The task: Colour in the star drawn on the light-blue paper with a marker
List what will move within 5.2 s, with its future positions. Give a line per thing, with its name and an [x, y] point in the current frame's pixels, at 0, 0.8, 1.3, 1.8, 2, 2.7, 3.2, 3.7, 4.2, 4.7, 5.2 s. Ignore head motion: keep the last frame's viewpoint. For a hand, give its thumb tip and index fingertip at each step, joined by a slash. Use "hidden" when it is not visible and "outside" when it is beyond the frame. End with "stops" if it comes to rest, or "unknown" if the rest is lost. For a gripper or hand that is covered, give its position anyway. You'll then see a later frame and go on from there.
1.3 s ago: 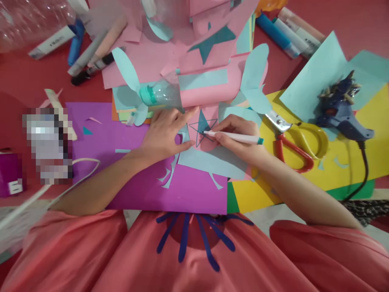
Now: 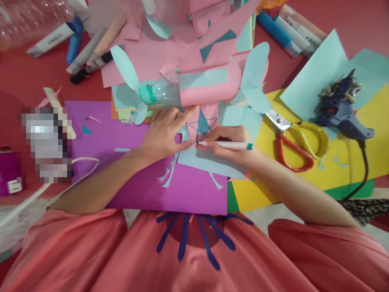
white marker with teal end: [226, 145] [228, 140] [228, 144] [228, 138] [228, 140] [227, 143] [229, 137] [229, 141] [229, 137] [234, 138] [230, 137]
right hand: [205, 146]/[207, 150] [204, 140]/[207, 144] [204, 145]/[207, 148] [207, 136]/[208, 140] [206, 141]/[207, 145] [203, 146]/[206, 148] [209, 135]/[209, 139] [206, 142]/[208, 147] [208, 135]/[211, 140] stops

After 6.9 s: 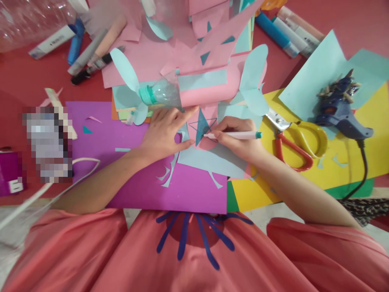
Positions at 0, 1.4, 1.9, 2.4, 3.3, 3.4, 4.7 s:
white marker with teal end: [233, 135] [226, 145] [238, 132] [240, 130] [237, 131] [237, 131] [241, 128]
right hand: [210, 134]/[213, 141] [205, 144]/[207, 148] [211, 131]/[206, 133] [213, 127]/[218, 132] [211, 129]/[217, 136] [212, 130]/[217, 137] [214, 126]/[222, 130]

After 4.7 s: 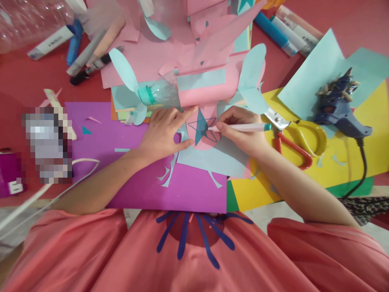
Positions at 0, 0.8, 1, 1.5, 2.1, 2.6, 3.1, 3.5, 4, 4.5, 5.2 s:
right hand: [213, 125]/[221, 130] [215, 128]/[223, 136] [216, 127]/[224, 134] [215, 128]/[223, 135] [216, 125]/[222, 131] [218, 129]/[226, 133] [215, 125]/[223, 131] [219, 131]/[227, 136] [216, 123]/[224, 130] [220, 129]/[228, 133] [216, 124]/[225, 130]

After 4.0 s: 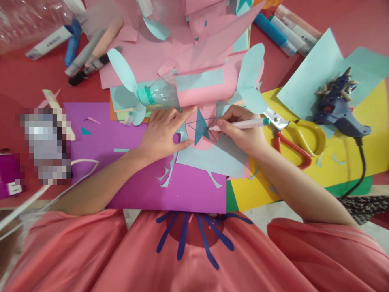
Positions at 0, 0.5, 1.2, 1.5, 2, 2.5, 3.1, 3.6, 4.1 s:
right hand: [215, 123]/[223, 130] [219, 129]/[228, 133] [215, 124]/[225, 130] [219, 127]/[226, 132] [222, 131]/[230, 134] [218, 125]/[226, 130] [222, 132]/[231, 135] [221, 127]/[229, 131] [224, 129]/[232, 135]

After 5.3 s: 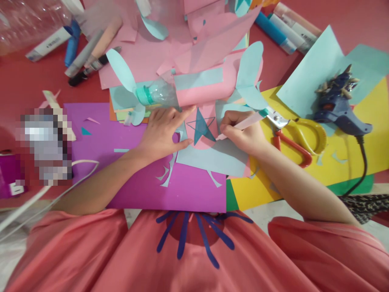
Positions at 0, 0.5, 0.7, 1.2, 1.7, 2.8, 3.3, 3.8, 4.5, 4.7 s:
right hand: [223, 131]/[231, 134] [222, 120]/[229, 129] [216, 115]/[222, 123] [212, 122]/[213, 121] [211, 123]/[212, 125] [212, 121]/[212, 123] [216, 123]/[217, 127] [216, 117]/[216, 120] [214, 123]/[215, 127] [217, 119]/[217, 123]

